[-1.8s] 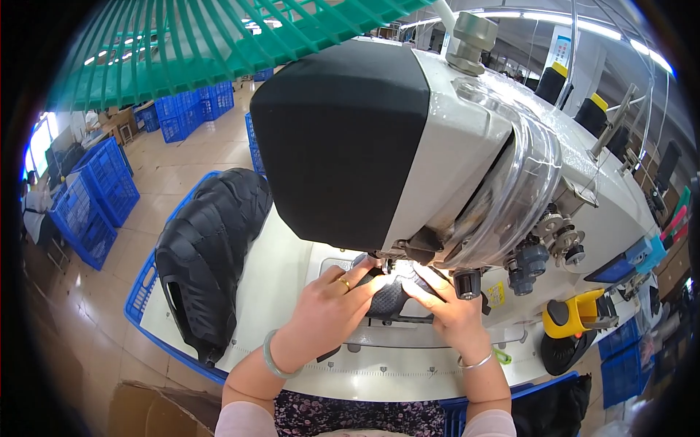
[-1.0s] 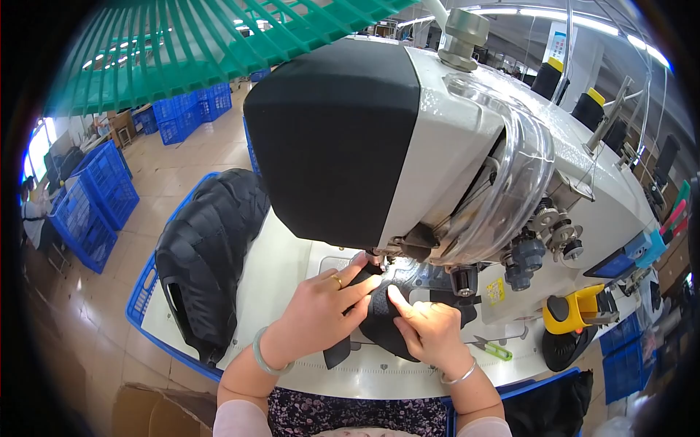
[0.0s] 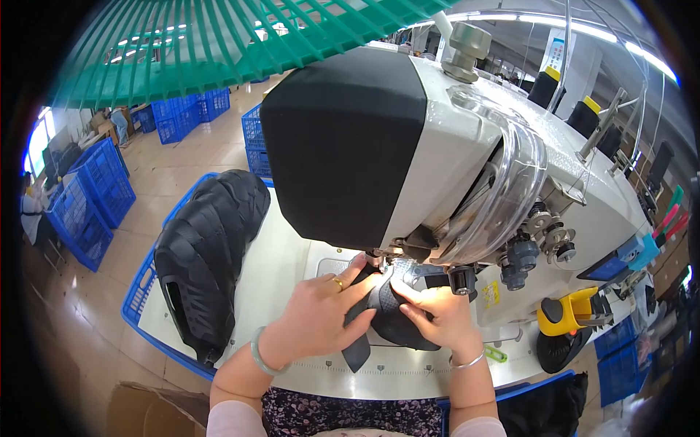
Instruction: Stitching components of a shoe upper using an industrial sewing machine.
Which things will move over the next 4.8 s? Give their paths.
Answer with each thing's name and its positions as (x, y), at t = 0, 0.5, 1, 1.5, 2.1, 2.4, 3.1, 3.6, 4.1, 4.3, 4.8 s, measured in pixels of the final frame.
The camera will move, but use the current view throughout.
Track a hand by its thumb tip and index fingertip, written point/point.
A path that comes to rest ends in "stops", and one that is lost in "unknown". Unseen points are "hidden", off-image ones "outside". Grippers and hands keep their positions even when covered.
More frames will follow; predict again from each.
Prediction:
black shoe upper with toe strip: (394, 315) (397, 309) (399, 302) (397, 302) (397, 297) (398, 292) (399, 292) (401, 287) (400, 287) (400, 289) (393, 287)
left hand: (349, 307)/(376, 278) (333, 311)/(367, 290) (345, 310)/(371, 287) (357, 294)/(371, 277) (351, 309)/(373, 292) (354, 306)/(378, 286) (360, 299)/(375, 282) (356, 298)/(379, 280) (367, 291)/(373, 277) (359, 305)/(376, 287) (358, 302)/(374, 280)
right hand: (399, 308)/(392, 287) (405, 303)/(410, 292) (401, 318)/(393, 289) (407, 318)/(390, 305) (394, 325)/(392, 309) (399, 318)/(398, 303) (402, 309)/(390, 297) (405, 302)/(393, 295) (402, 308)/(389, 293) (404, 314)/(391, 292) (397, 318)/(388, 290)

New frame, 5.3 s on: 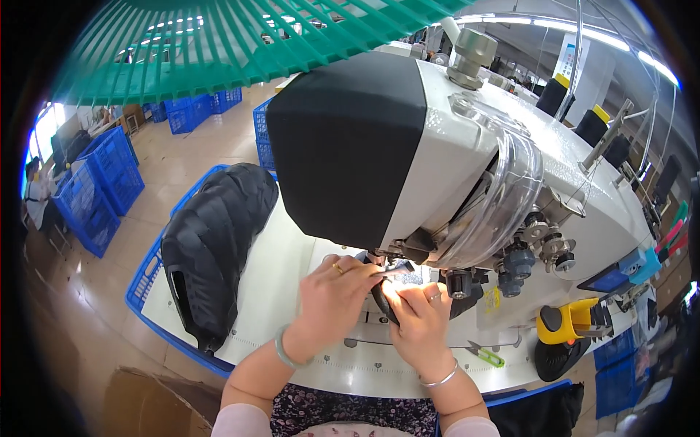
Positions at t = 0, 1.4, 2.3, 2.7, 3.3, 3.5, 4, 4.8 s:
left hand: (369, 284)/(376, 272) (370, 285)/(378, 274) (359, 298)/(379, 282) (361, 295)/(376, 282) (364, 297)/(375, 285) (364, 299)/(375, 286) (366, 297)/(377, 284) (362, 303)/(376, 287)
right hand: (399, 317)/(388, 292) (387, 314)/(385, 295) (405, 319)/(398, 301) (386, 313)/(392, 295) (389, 317)/(394, 310) (394, 318)/(392, 308) (395, 316)/(393, 304) (403, 316)/(393, 298)

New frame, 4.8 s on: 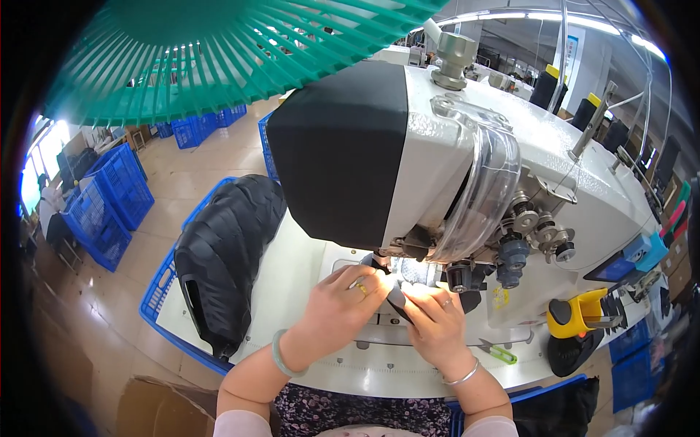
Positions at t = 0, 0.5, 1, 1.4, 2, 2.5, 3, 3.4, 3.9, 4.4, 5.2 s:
black shoe upper with toe strip: (409, 282) (419, 278) (421, 280) (425, 285) (422, 294) (418, 293) (416, 293) (417, 292) (415, 293) (413, 292) (411, 286)
left hand: (371, 303)/(384, 287) (372, 298)/(382, 284) (372, 298)/(384, 286) (367, 299)/(388, 282) (370, 294)/(384, 283) (368, 292)/(381, 281) (369, 290)/(381, 283) (368, 283)/(380, 275) (371, 280)/(381, 274) (372, 276)/(384, 270) (385, 285)/(389, 276)
right hand: (412, 315)/(401, 297) (403, 318)/(398, 298) (401, 316)/(395, 302) (393, 316)/(397, 297) (407, 308)/(406, 278) (403, 304)/(406, 278) (403, 303)/(405, 277) (402, 297)/(409, 286) (400, 300)/(407, 292) (402, 291)/(410, 286) (405, 282)/(412, 266)

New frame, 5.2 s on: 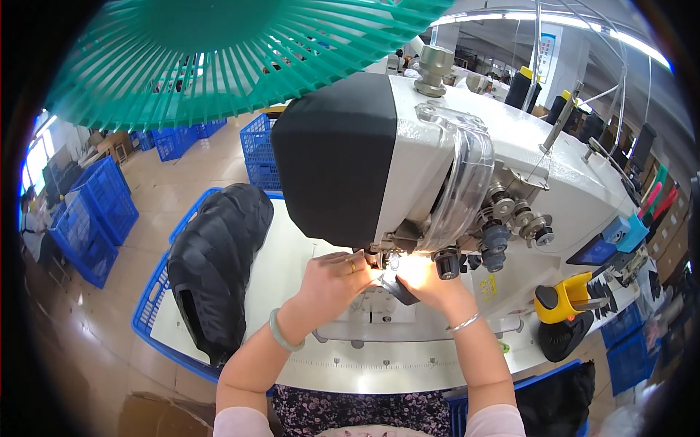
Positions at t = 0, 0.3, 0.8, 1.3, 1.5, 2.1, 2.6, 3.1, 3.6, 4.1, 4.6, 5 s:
black shoe upper with toe strip: (398, 284) (389, 276) (387, 272) (382, 268) (381, 266) (380, 261) (368, 299) (352, 345) (366, 358) (363, 357) (347, 356) (217, 340)
left hand: (373, 285)/(377, 276) (366, 295)/(374, 281) (371, 295)/(377, 279) (368, 308)/(373, 279) (370, 306)/(374, 276) (369, 289)/(370, 268) (332, 198)/(326, 182) (344, 303)/(333, 300) (369, 310)/(371, 328) (371, 318)/(376, 323) (340, 333)/(342, 314) (212, 338)/(179, 309)
right hand: (391, 281)/(397, 266) (401, 294)/(396, 263) (412, 288)/(396, 262) (412, 286)/(397, 261) (407, 281)/(396, 258) (413, 275)/(398, 256) (418, 272)/(422, 262) (361, 315)/(349, 301) (395, 306)/(373, 323) (390, 300)/(387, 325) (372, 300)/(370, 319) (295, 314)/(284, 297)

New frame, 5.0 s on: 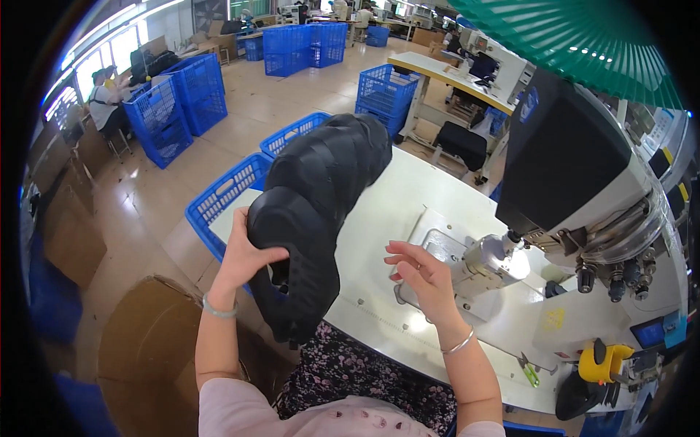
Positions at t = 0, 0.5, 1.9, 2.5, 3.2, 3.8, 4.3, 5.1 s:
black shoe upper with toe strip: (295, 258) (298, 221) hidden hidden hidden hidden hidden hidden
long nested stack of black shoe uppers: (328, 180) (320, 179) (162, 237) (242, 351) (253, 348) (261, 339) (243, 328) (243, 328)
left hand: (292, 255)/(267, 211) (296, 211)/(269, 161) (175, 293)/(156, 262) (273, 388)/(253, 375) (258, 358)/(237, 362) (267, 342)/(244, 335) (211, 311)/(205, 308) (321, 287)/(315, 254)
right hand: (399, 265)/(393, 244) (347, 232)/(358, 209) (188, 171)/(189, 174) (213, 333)/(201, 317) (262, 347)/(239, 338) (269, 336)/(242, 330) (249, 303)/(230, 291) (434, 361)/(433, 341)

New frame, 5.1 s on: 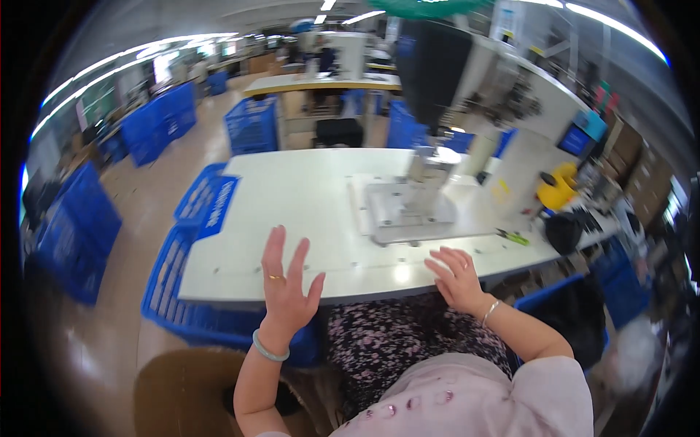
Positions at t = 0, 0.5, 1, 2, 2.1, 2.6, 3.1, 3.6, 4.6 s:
bunch of curved black strips: hidden (585, 219) (585, 219) (585, 219) (585, 219) (585, 219) (576, 225) (570, 222) (585, 241)
left hand: (314, 271)/(296, 238) (457, 291)/(485, 280) (496, 289)/(521, 268) (494, 279)/(524, 274) (496, 279)/(526, 275) (484, 309)/(500, 289) (472, 316)/(475, 305) (484, 314)/(492, 298) (492, 298)/(521, 282)
right hand: (438, 281)/(426, 262) (478, 294)/(483, 270) (570, 275)/(583, 266) (510, 338)/(514, 327) (514, 337)/(518, 326) (581, 248)/(589, 240) (576, 224)/(585, 227) (563, 234)/(575, 229) (574, 248)/(578, 249)

